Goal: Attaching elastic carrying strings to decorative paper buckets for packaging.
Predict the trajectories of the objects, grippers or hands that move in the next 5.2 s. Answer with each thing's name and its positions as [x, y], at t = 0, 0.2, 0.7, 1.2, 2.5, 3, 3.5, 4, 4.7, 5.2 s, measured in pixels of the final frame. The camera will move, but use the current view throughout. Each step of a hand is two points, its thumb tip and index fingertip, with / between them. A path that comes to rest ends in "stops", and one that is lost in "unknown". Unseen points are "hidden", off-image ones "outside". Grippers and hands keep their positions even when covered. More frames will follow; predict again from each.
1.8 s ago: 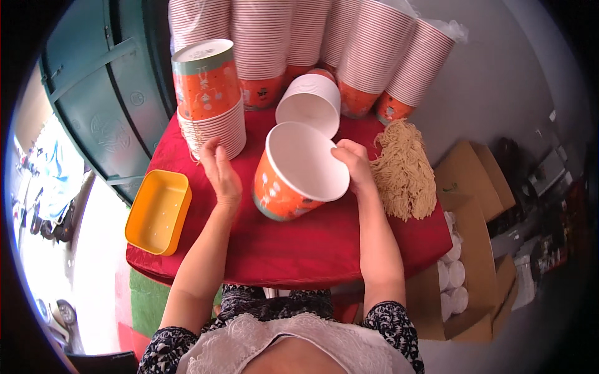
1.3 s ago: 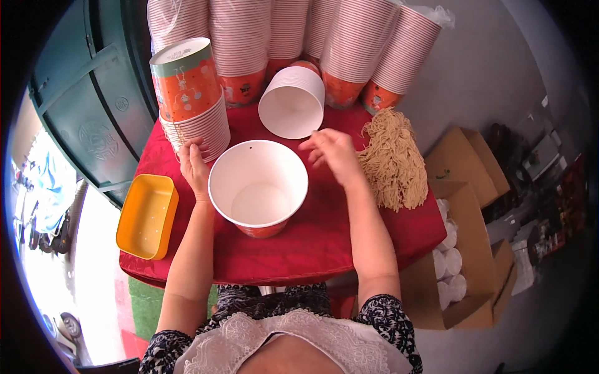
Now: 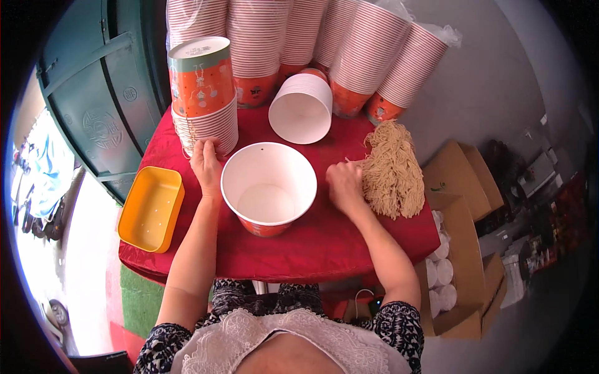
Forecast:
left hand: [208, 140]/[218, 142] [207, 135]/[218, 137] [201, 142]/[213, 140] [244, 225]/[245, 214] [276, 260]/[266, 254] [274, 246]/[272, 253] [273, 250]/[273, 254] [278, 240]/[273, 256] [272, 246]/[269, 256] [276, 246]/[277, 243]
right hand: [333, 181]/[332, 178] [321, 215]/[321, 211] [361, 198]/[361, 197] [360, 188]/[359, 186] [290, 244]/[286, 242] [284, 249]/[285, 244] [284, 250]/[286, 247] [285, 251]/[289, 251] [280, 253]/[284, 248] [286, 249]/[285, 250]

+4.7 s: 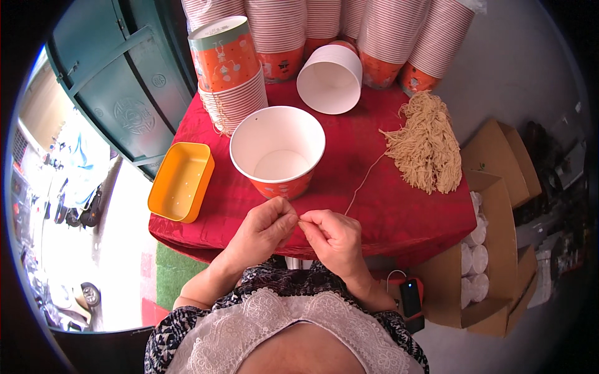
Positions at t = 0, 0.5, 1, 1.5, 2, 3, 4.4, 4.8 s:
tan elastic string: [361, 185] [361, 182] [360, 182] [360, 182] [362, 178] [360, 173] [363, 170] [365, 169]
left hand: [295, 214]/[291, 225] [297, 214]/[300, 211] [297, 213]/[293, 215] [267, 164]/[267, 166] [290, 159]/[297, 153] [303, 182]/[304, 176] [302, 171]/[302, 167] [294, 167]/[294, 163]
right hand: [303, 222]/[307, 217] [309, 218]/[309, 219] [304, 218]/[305, 218] [312, 183]/[314, 187] [315, 181]/[316, 184] [311, 180]/[311, 184] [321, 183]/[322, 186] [332, 183]/[331, 185]

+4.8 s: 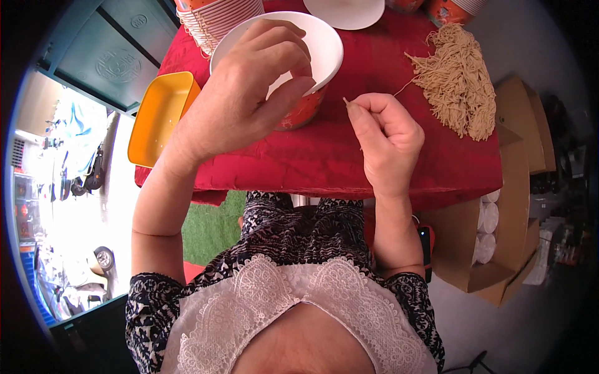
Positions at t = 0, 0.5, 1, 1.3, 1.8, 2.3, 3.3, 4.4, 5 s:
tan elastic string: [399, 92] [371, 131] [367, 139] [373, 140] [378, 135] [377, 124] [392, 97] [387, 100] [384, 107]
left hand: [299, 82]/[299, 76] [295, 85]/[292, 84] [284, 97]/[282, 95] [280, 102]/[280, 99] [279, 117]/[277, 112] [264, 119]/[259, 116] [283, 75]/[295, 71] [310, 94]/[319, 92] [311, 95]/[307, 96]
right hand: [353, 106]/[352, 109] [378, 111]/[377, 112] [375, 115]/[373, 116] [381, 119]/[379, 120] [389, 131]/[386, 133] [387, 126]/[383, 130] [332, 107]/[336, 113] [325, 102]/[330, 108] [321, 103]/[327, 108]

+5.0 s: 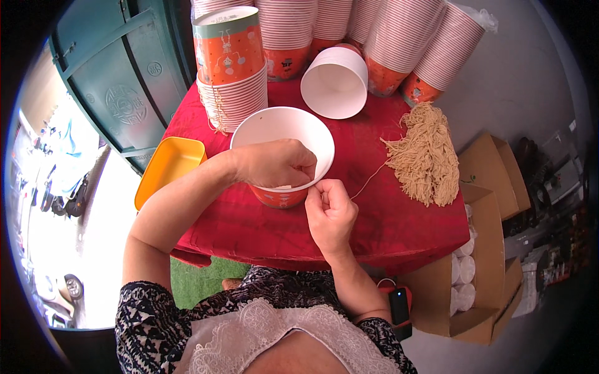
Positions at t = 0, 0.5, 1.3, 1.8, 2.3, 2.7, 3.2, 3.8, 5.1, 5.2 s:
orange decorated paper bucket: [283, 157] [283, 157] [283, 157] [283, 157] [283, 157] [283, 157] [280, 164] [269, 137] [286, 140] [289, 140]
tan elastic string: [360, 191] [362, 187] [367, 188] [343, 191] [338, 181] [343, 184] [363, 188] stops
left hand: [305, 182]/[301, 182] [298, 163]/[297, 165] [312, 187]/[309, 189] [317, 190]/[317, 185] [315, 188]/[316, 186] [316, 183]/[316, 183] [312, 179]/[308, 179] [299, 176]/[299, 169] [310, 182]/[310, 177] [311, 181]/[313, 176]
right hand: [312, 187]/[317, 192] [323, 190]/[325, 191] [327, 196]/[329, 196] [336, 187]/[329, 189] [329, 191]/[333, 176] [324, 192]/[330, 191] [320, 181]/[324, 178] [308, 176]/[307, 170] [315, 189]/[314, 186] [319, 190]/[318, 188]

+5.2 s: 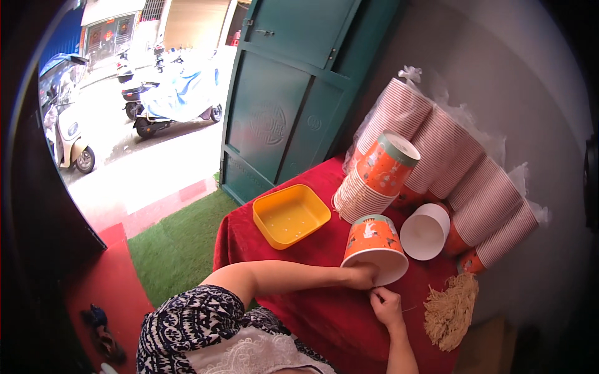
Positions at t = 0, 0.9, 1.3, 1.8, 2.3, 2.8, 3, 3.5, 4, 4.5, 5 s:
tan elastic string: [398, 309] [393, 288] [390, 279] [404, 281] [346, 331] stops
left hand: [368, 286]/[370, 284] [374, 283]/[377, 278] [370, 280]/[367, 276] [366, 283]/[364, 281] [367, 284]/[365, 280] [367, 280]/[374, 277] [372, 278]/[377, 274] [363, 274]/[367, 270] [367, 273]/[370, 270] [368, 274]/[371, 271] [365, 270]/[367, 269]
right hand: [373, 295]/[373, 293] [406, 288]/[410, 289] [385, 286]/[384, 293] [373, 294]/[375, 294] [382, 284]/[382, 291] [382, 276]/[384, 271] [381, 276]/[383, 271] [382, 275]/[383, 269] [376, 278]/[379, 268] [374, 279]/[376, 276] [371, 285]/[374, 283]

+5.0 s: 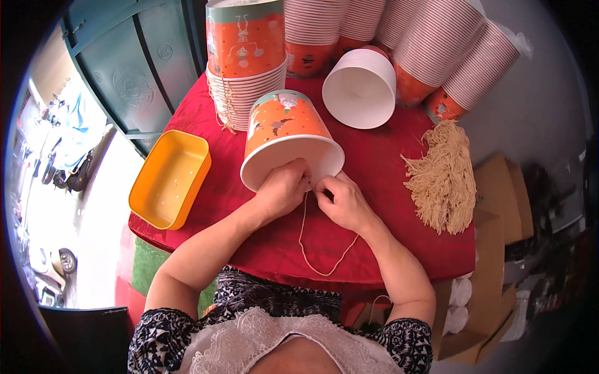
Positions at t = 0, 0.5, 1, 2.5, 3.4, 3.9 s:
right hand: [321, 194]/[322, 190] [323, 197]/[323, 192] [323, 196]/[324, 191] [314, 188]/[320, 178] [315, 178]/[316, 176] [315, 178]/[318, 176]

